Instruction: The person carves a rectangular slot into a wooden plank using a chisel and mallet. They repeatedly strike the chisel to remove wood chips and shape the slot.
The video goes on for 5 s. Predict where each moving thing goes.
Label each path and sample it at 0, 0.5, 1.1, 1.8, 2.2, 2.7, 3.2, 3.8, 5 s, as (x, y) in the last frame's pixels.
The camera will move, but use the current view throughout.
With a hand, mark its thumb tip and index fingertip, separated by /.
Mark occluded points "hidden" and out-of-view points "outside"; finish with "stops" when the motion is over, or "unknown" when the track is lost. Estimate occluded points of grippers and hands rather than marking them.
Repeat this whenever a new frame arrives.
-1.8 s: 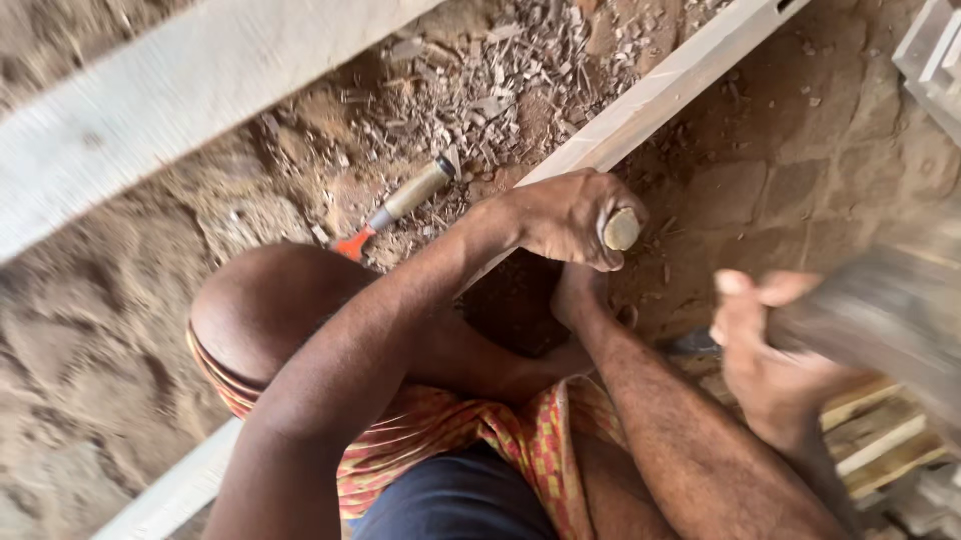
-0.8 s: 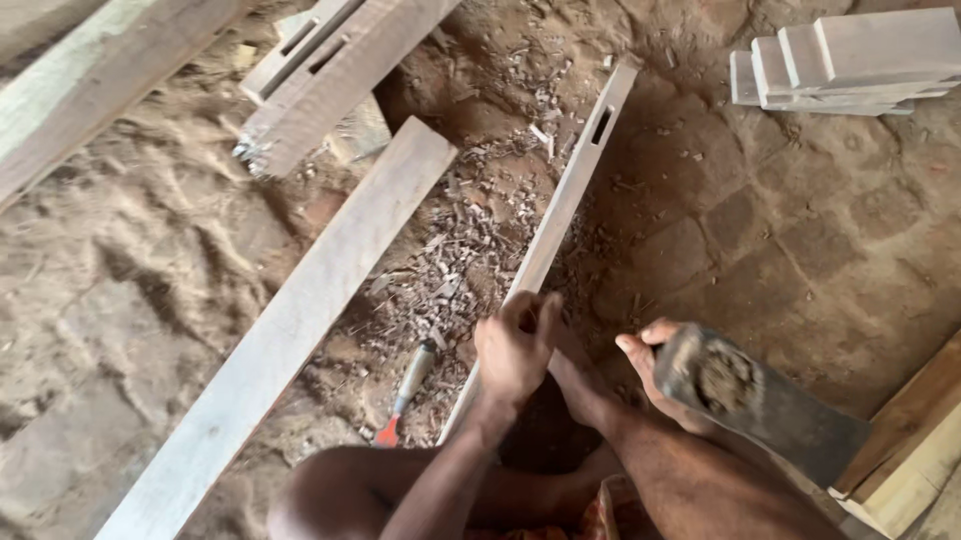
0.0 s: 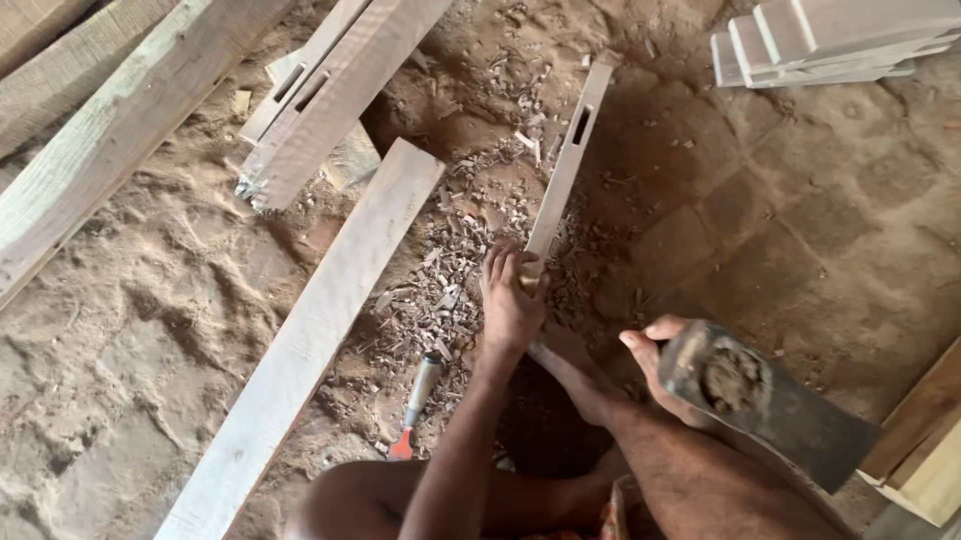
wooden-handled mortise chisel: (529, 276) (541, 296) (546, 290) (559, 265) (566, 267) (575, 264) (548, 313) (573, 293) (559, 319)
iron adze hammer with dark handle: (743, 390) (791, 400) (766, 379) (862, 376) (838, 369) (880, 347) (694, 264) (765, 330) (612, 310)
left hand: (538, 287)/(529, 269) (566, 307)/(546, 264) (586, 301)/(560, 297) (588, 276)/(579, 258) (591, 278)/(582, 262) (596, 278)/(585, 257) (578, 329)/(574, 303) (577, 329)/(568, 282) (580, 347)/(581, 295)
right hand: (629, 350)/(637, 334) (665, 348)/(665, 358) (710, 345)/(729, 337) (584, 381)/(555, 324) (558, 362)/(543, 315) (578, 365)/(560, 323) (574, 368)/(559, 328) (537, 355)/(539, 328) (580, 355)/(593, 319)

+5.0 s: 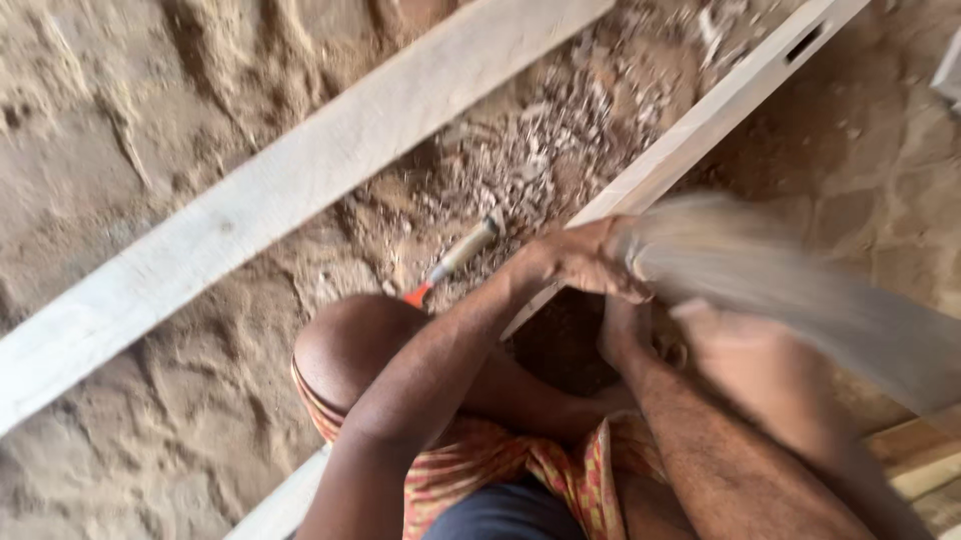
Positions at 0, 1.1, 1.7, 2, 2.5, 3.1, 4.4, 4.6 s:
wooden-handled mortise chisel: (631, 255) (557, 324) (687, 155) (654, 224) (711, 221) (706, 186) (677, 263) (694, 246)
iron adze hammer with dark handle: (758, 285) (876, 335) (866, 362) (892, 411) (902, 428) (906, 432) (849, 297) outside
left hand: (643, 293)/(664, 241) (607, 316)/(596, 324) (712, 180)/(686, 171) (698, 238)/(675, 225) (744, 245)/(730, 227) (743, 210)/(718, 155) (700, 299)/(699, 259) (715, 292)/(716, 254)
right hand: (688, 312)/(724, 283) (779, 277)/(807, 294) (772, 300)/(813, 314) (797, 334)/(833, 350) (619, 317)/(619, 269) (616, 322)/(614, 264) (616, 297)/(618, 278) (617, 295)/(621, 285)

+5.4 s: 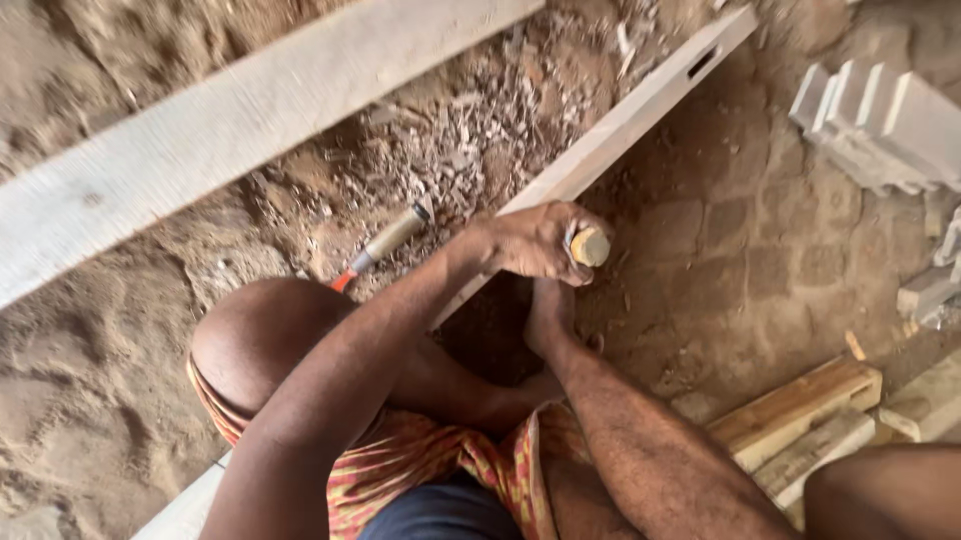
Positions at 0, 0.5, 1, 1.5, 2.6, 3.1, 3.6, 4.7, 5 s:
wooden-handled mortise chisel: (587, 247) (567, 250) (564, 257) (565, 270) (577, 227) (572, 216) (597, 157) (557, 179) (349, 252)
iron adze hammer with dark handle: (820, 330) (800, 316) (644, 270) (749, 325) (753, 357) (753, 356) (741, 348) (763, 334) (770, 369)
left hand: (593, 205)/(612, 209) (571, 266)/(596, 220) (573, 307)/(585, 228) (607, 276)/(590, 256) (611, 220)/(576, 235) (597, 222)/(563, 240) (631, 171)/(598, 182) (581, 192)/(576, 118) (439, 276)/(442, 263)
right hand: (548, 271)/(541, 266) (689, 307)/(713, 275) (599, 299)/(619, 276) (653, 278)/(673, 290) (668, 294)/(694, 304) (670, 292)/(692, 301) (661, 293)/(680, 302) (683, 290)/(707, 301) (683, 315)/(718, 324)

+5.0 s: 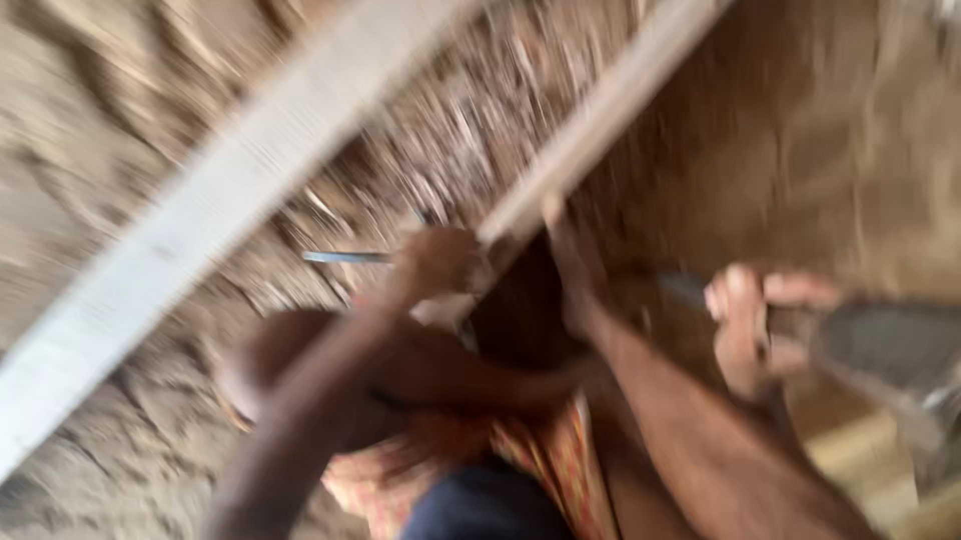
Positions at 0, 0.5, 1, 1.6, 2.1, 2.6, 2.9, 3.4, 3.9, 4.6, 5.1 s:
wooden-handled mortise chisel: (383, 258) (390, 266) (416, 247) (394, 262) (431, 200) (592, 195) (611, 197) (614, 196) (653, 192) (636, 192) (617, 220)
iron adze hammer with dark handle: (856, 337) (833, 360) (845, 267) (872, 319) (853, 355) (898, 355) (897, 372) (895, 374) (894, 364) (908, 302) (929, 311)
left hand: (472, 267)/(476, 253) (497, 267)/(482, 241) (485, 245)/(475, 234) (496, 273)/(465, 255) (532, 170)/(509, 154) (654, 227)/(615, 209) (665, 230)/(623, 215) (662, 224)/(620, 216) (672, 210)/(675, 167) (653, 228)/(657, 192) (629, 263)/(644, 209)
right hand: (736, 280)/(782, 288) (564, 221)/(583, 200) (691, 215)/(717, 221) (728, 262)/(772, 266) (681, 277)/(728, 253) (575, 277)/(582, 241) (586, 292)/(586, 248) (558, 273)/(577, 233) (561, 250)/(583, 224) (572, 238)/(581, 215) (574, 258)/(579, 222)

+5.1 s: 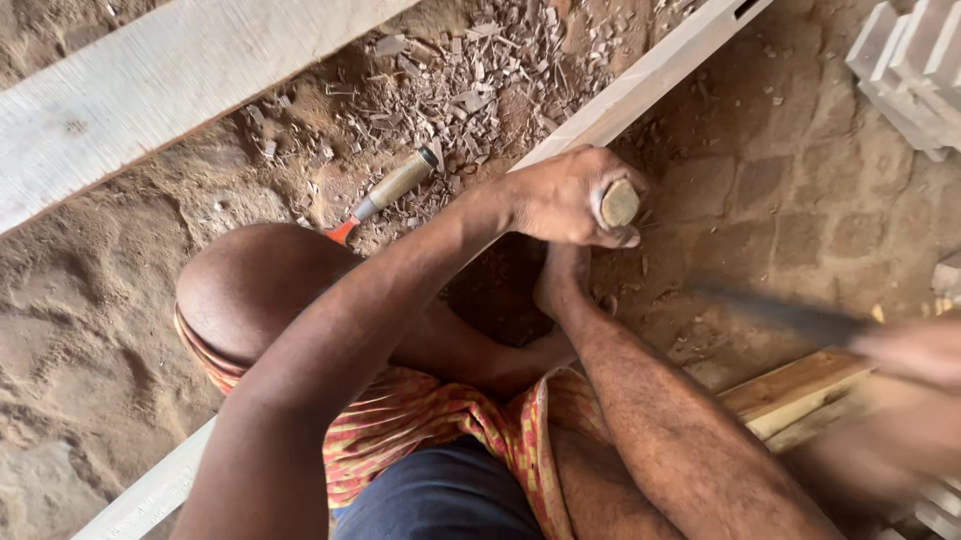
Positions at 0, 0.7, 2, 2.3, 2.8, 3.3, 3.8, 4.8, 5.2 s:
wooden-handled mortise chisel: (617, 204) (614, 203) (518, 194) (594, 186) (514, 236) (517, 239) (600, 154) (347, 191) (421, 154)
iron adze hammer with dark handle: (833, 327) (914, 279) (628, 241) (705, 321) (762, 315) (752, 325) (770, 308) (769, 320) (780, 323)
left hand: (622, 247)/(642, 199) (609, 248)/(637, 207) (548, 248)/(575, 193) (641, 214)/(608, 216) (593, 222)/(564, 221) (608, 200)/(573, 215) (633, 152)/(633, 137) (480, 209)/(490, 160) (483, 137)/(489, 119)
right hand: (543, 242)/(554, 209) (536, 246)/(547, 224) (605, 260)/(618, 244) (621, 249)/(633, 248) (670, 238)/(700, 248) (667, 250)/(695, 260) (675, 238)/(712, 245) (674, 252)/(709, 264) (683, 254)/(718, 265)

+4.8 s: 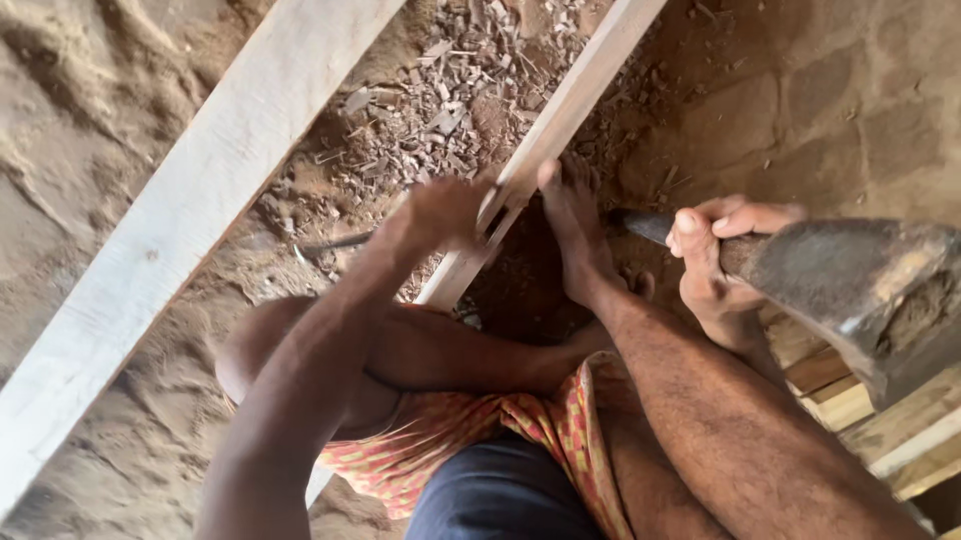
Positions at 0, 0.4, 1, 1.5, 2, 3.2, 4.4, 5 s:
wooden-handled mortise chisel: (368, 237) (430, 178) (578, 141) (615, 151) (592, 107) (616, 163) (612, 165) (592, 178)
iron adze hammer with dark handle: (826, 273) (834, 278) (846, 301) (844, 297) (877, 295) (912, 213) outside outside
left hand: (492, 217)/(493, 164) (482, 142)/(485, 122) (650, 166)/(651, 128) (680, 172)/(660, 155) (659, 114)/(637, 107) (650, 194)/(638, 170) (616, 214)/(633, 162) (593, 224)/(632, 181)
right hand: (692, 219)/(737, 221) (699, 220)/(744, 223) (718, 232)/(767, 235) (617, 235)/(615, 211) (573, 250)/(566, 183) (576, 202)/(568, 196) (543, 213)/(565, 196) (802, 215)/(857, 184)

